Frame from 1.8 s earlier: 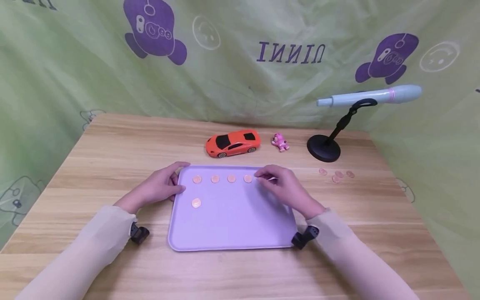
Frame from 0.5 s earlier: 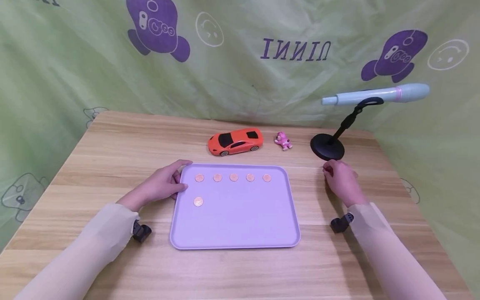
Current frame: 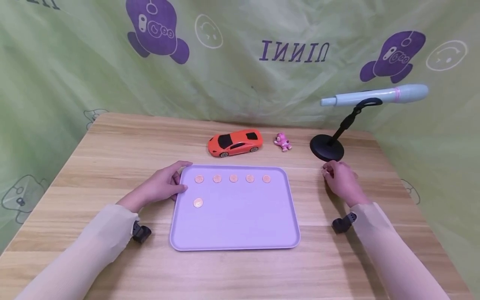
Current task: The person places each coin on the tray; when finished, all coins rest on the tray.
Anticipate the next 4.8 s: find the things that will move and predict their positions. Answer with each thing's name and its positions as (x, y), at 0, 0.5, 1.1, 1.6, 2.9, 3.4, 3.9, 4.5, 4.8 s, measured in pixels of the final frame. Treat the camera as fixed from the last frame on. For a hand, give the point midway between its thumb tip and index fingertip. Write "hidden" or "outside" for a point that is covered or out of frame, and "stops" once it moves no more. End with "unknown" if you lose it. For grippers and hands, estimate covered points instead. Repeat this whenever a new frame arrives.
copper coin: (325, 172) (324, 172) (298, 171) (250, 187) (218, 201) stops
right hand: (325, 170) (324, 172) (297, 172) (248, 188) (217, 202) (221, 198) (275, 177) (332, 180) (334, 180)

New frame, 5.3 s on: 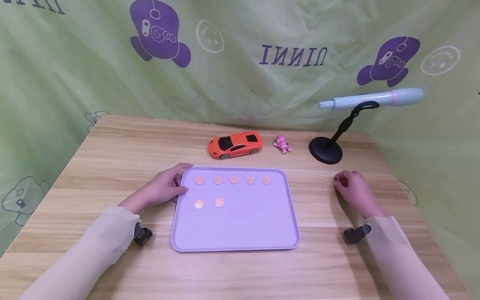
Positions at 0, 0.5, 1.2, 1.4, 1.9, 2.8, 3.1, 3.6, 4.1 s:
copper coin: hidden hidden (333, 182) (325, 179) (290, 180) (240, 201) (238, 201) stops
right hand: (336, 182) (336, 182) (333, 181) (325, 179) (289, 180) (240, 202) (237, 203) stops

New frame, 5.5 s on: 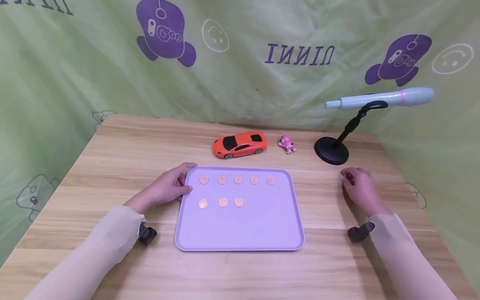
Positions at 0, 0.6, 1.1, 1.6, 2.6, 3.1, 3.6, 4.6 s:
copper coin: hidden hidden (344, 178) (334, 176) (270, 189) (256, 201) stops
right hand: (344, 176) (345, 175) (344, 177) (334, 177) (270, 190) (256, 204) (257, 203) (282, 184)

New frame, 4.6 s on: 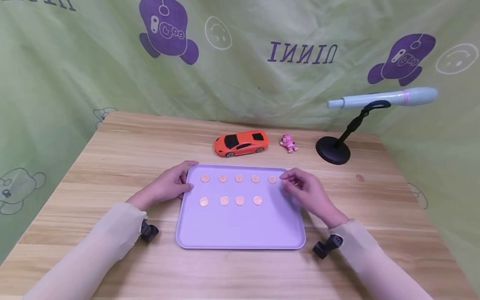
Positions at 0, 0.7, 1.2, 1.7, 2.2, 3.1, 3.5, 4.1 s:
copper coin: (360, 178) hidden hidden (360, 178) (360, 178) (297, 184) (278, 198) (275, 202)
right hand: (283, 183) (356, 172) (360, 176) (362, 177) (360, 177) (298, 185) (280, 198) (276, 203)

